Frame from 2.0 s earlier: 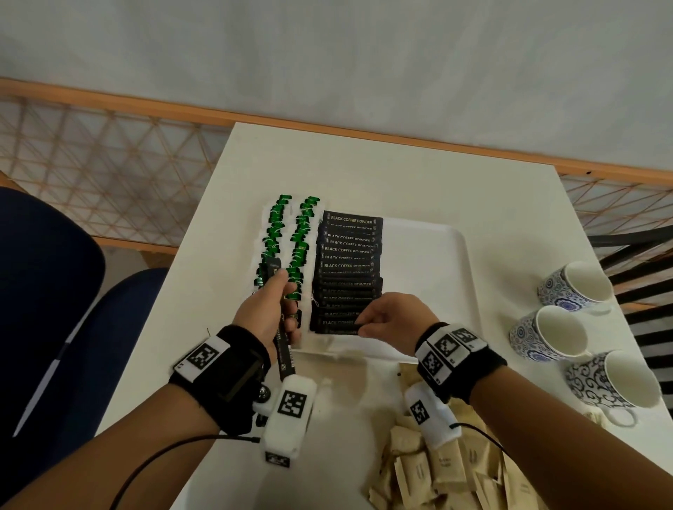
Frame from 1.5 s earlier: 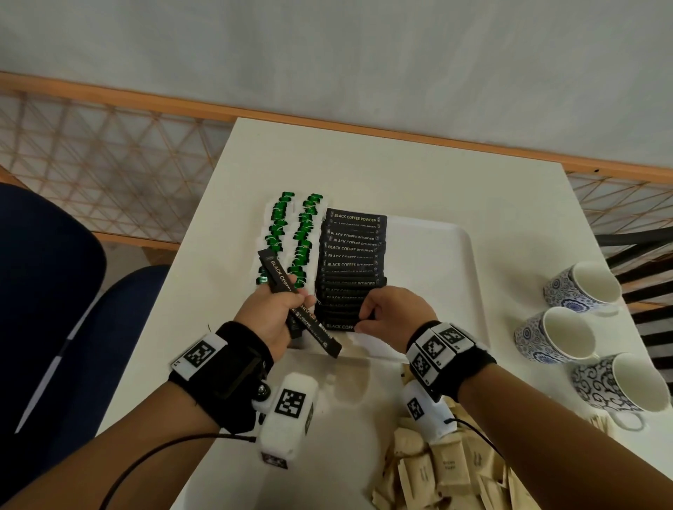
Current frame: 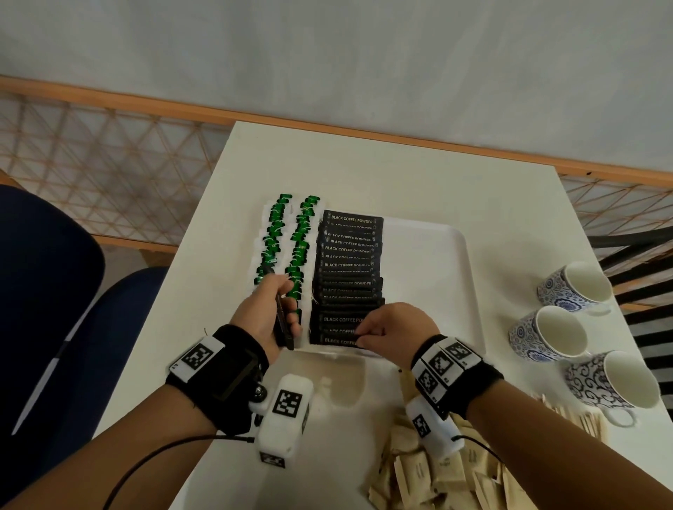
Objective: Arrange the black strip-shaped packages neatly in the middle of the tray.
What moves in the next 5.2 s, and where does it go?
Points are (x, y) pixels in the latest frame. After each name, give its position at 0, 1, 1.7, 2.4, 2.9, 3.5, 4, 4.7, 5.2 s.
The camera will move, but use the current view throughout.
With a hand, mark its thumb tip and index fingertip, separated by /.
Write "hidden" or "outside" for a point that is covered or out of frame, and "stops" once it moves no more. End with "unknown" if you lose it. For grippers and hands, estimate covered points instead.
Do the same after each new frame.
black coffee stick packet: (284, 322) (335, 285) (337, 342) (347, 342) hidden hidden hidden hidden hidden
black coffee stick packet: (282, 320) (299, 310) (291, 302) (328, 316) (344, 348) (351, 348) stops
left hand: (288, 276)/(296, 285) (313, 286)/(323, 287) (290, 299)/(293, 281) (323, 320)/(321, 303) (324, 320)/(333, 302) (345, 307)/(357, 281) (357, 312)/(353, 271) (358, 297)/(356, 260) (355, 309)/(357, 271)
right hand: (356, 335)/(353, 332) (352, 301)/(341, 298) (352, 338)/(353, 337) (353, 320)/(343, 312) (361, 337)/(353, 334) (401, 307)/(400, 275) (393, 304)/(392, 268) (394, 263)/(396, 232) (404, 300)/(406, 275)

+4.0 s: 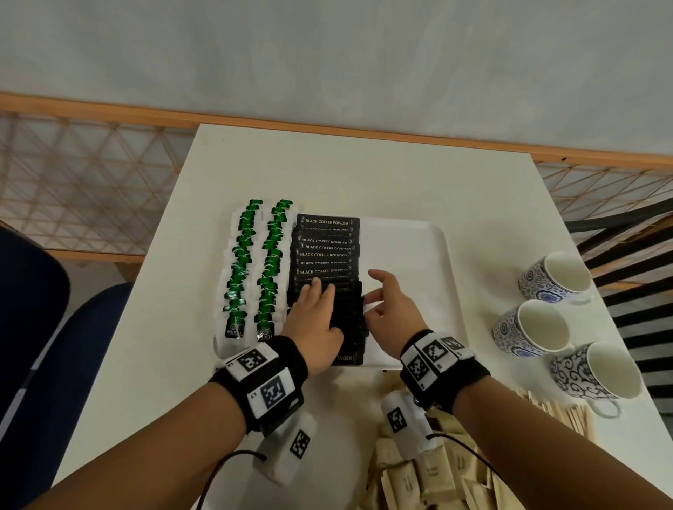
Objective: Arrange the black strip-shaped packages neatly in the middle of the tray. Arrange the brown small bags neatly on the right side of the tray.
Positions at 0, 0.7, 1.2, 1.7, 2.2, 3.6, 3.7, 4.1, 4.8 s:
pile of brown sachets: (431, 468) (431, 468) (431, 468) (431, 468) (417, 448) (372, 412) (366, 406) (350, 399) (354, 395)
left hand: (335, 322)/(329, 278) (335, 305)/(332, 266) (332, 319)/(333, 278) (337, 351)/(339, 299) outside/(441, 401) outside/(385, 415) outside/(379, 413) outside/(313, 386) (320, 509)/(316, 403)
right hand: (373, 309)/(369, 272) (371, 266)/(373, 234) (384, 304)/(385, 277) (387, 332)/(389, 300) outside/(448, 403) outside/(446, 438) outside/(426, 431) outside/(451, 402) (466, 434)/(442, 388)

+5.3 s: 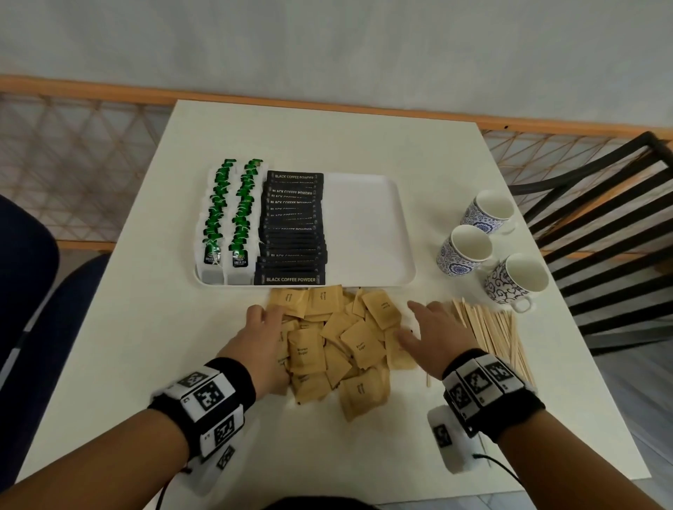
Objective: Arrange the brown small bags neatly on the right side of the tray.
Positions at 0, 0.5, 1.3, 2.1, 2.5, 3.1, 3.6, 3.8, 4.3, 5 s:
pile of brown sachets: (336, 343) (336, 347) (335, 349) (344, 373) stops
handful of brown sachets: hidden hidden hidden (332, 288) (313, 235) (304, 204) (288, 184) (288, 182) (295, 185) (301, 190)
small brown sachet: hidden hidden hidden hidden hidden (318, 200) (344, 165) (339, 161) (329, 161) (326, 133)
small brown sachet: hidden hidden hidden hidden hidden hidden hidden hidden (300, 165) (317, 165)
left hand: (291, 377)/(287, 310) (289, 360)/(279, 309) (334, 371)/(315, 309) (325, 260)/(333, 266) (322, 241)/(311, 224) (311, 204)/(309, 191) (296, 185)/(290, 170) (296, 183)/(290, 167) (305, 186)/(297, 173) (314, 189)/(308, 178)
right hand: (397, 331)/(409, 300) (387, 348)/(394, 331) (348, 367)/(364, 309) (338, 290)/(345, 279) (342, 234)/(330, 224) (320, 228)/(316, 215) (356, 185)/(354, 184) (351, 183)/(348, 182) (340, 178)/(342, 179) (325, 173)/(324, 176)

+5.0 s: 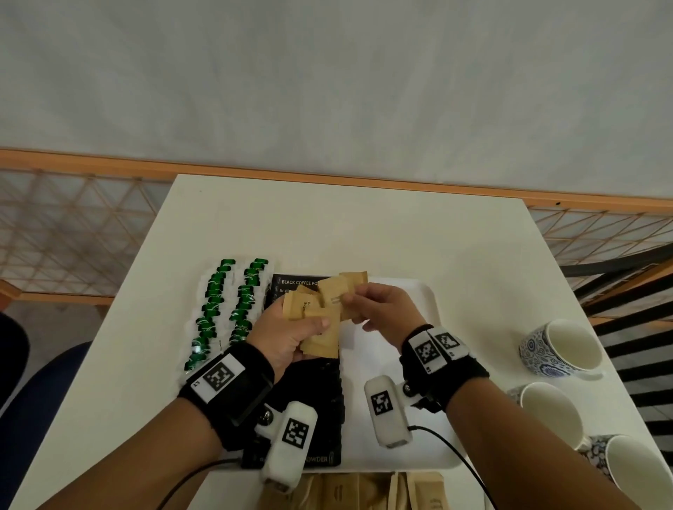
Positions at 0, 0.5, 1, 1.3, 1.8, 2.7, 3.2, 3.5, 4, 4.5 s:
handful of brown sachets: (312, 320) (312, 316) (314, 311) (318, 314) (306, 309) (318, 318) (324, 320) (323, 321) (321, 319) (332, 322)
small brown sachet: (335, 292) (383, 287) (381, 288) (378, 278) stops
small brown sachet: hidden (317, 321) (331, 314) (338, 316) (355, 293) (347, 298) stops
small brown sachet: hidden hidden hidden hidden (305, 295) (323, 304) (338, 300) (385, 297) (380, 297) (379, 297)
small brown sachet: hidden hidden hidden hidden hidden hidden hidden hidden (321, 316) (339, 318)
left hand: (330, 321)/(323, 300) (315, 323)/(323, 296) (328, 318)/(319, 297) (333, 317)/(323, 298) (306, 301)/(308, 290) (320, 309)/(318, 299) (332, 309)/(328, 300) (321, 326)/(328, 306) (326, 322)/(326, 305) (338, 324)/(332, 309)
right hand: (345, 296)/(343, 299) (391, 284)/(389, 285) (386, 287)/(398, 300) (363, 285)/(362, 292) (364, 293)/(366, 294) (353, 283)/(354, 291) (348, 307)/(354, 309) (399, 285)/(389, 275) (391, 283)/(390, 273) (377, 279)/(374, 277)

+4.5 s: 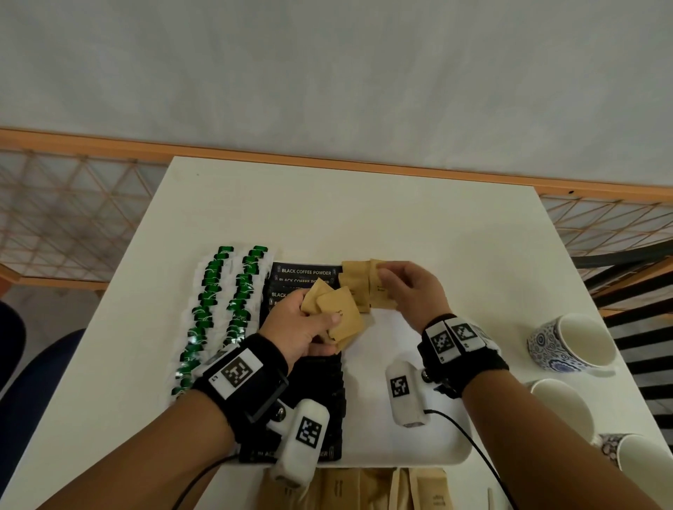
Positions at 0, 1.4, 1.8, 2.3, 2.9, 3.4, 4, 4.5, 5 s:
handful of brown sachets: (333, 312) (307, 295) (311, 297) hidden hidden hidden hidden hidden hidden
small brown sachet: (342, 312) (356, 303) (354, 297) stops
small brown sachet: hidden (321, 306) (331, 310) (387, 296) stops
small brown sachet: hidden hidden hidden (317, 291) (337, 300) (355, 314) (360, 321) (360, 313) (358, 314)
left hand: (340, 315)/(334, 299) (308, 305)/(305, 285) (313, 305)/(310, 286) (311, 301)/(321, 290) (324, 304)/(323, 290) (333, 310)/(333, 295) (351, 326)/(355, 318) (353, 318)/(357, 309) (356, 406)/(358, 390)
right hand: (381, 268)/(378, 266) (360, 293)/(368, 300) (363, 285)/(370, 294) (395, 291)/(393, 293) (393, 294)/(401, 306) (367, 311)/(370, 312) (377, 310)/(388, 305) (377, 304)/(385, 296) (407, 401)/(402, 398)

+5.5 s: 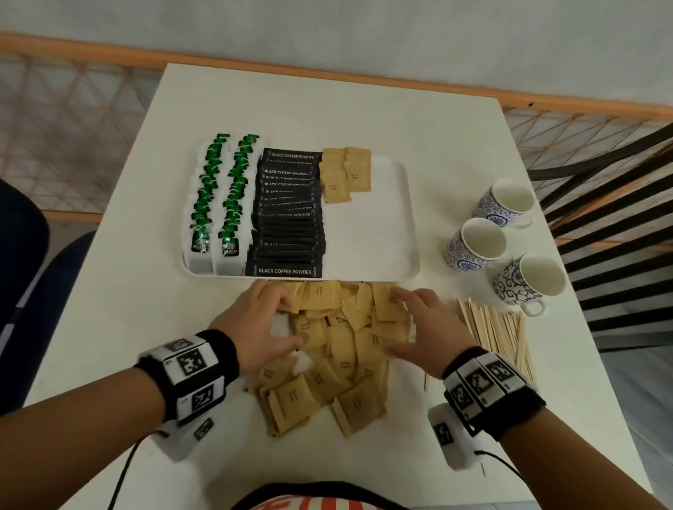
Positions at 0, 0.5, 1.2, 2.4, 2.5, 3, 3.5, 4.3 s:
handful of brown sachets: hidden (325, 302) (311, 277) (301, 222) (306, 215) (318, 196) (324, 199) (320, 203)
small brown sachet: (389, 303) (374, 309) (342, 276) (356, 228) (359, 221) (367, 184) (361, 185) hidden
small brown sachet: hidden hidden (310, 254) (288, 183) (290, 174) (305, 158) (314, 163) (330, 173)
left hand: (310, 340)/(296, 300) (338, 321)/(320, 286) (310, 274)/(309, 228) (296, 216)/(306, 196) (298, 210)/(308, 189) (309, 192)/(321, 173) (317, 195)/(328, 178) (313, 196)/(326, 178)
right hand: (382, 345)/(391, 287) (369, 327)/(369, 294) (344, 284)/(339, 270) (362, 222)/(359, 212) (365, 215)/(362, 204) (376, 176)/(370, 174) (367, 173)/(370, 175) (332, 179)/(325, 172)

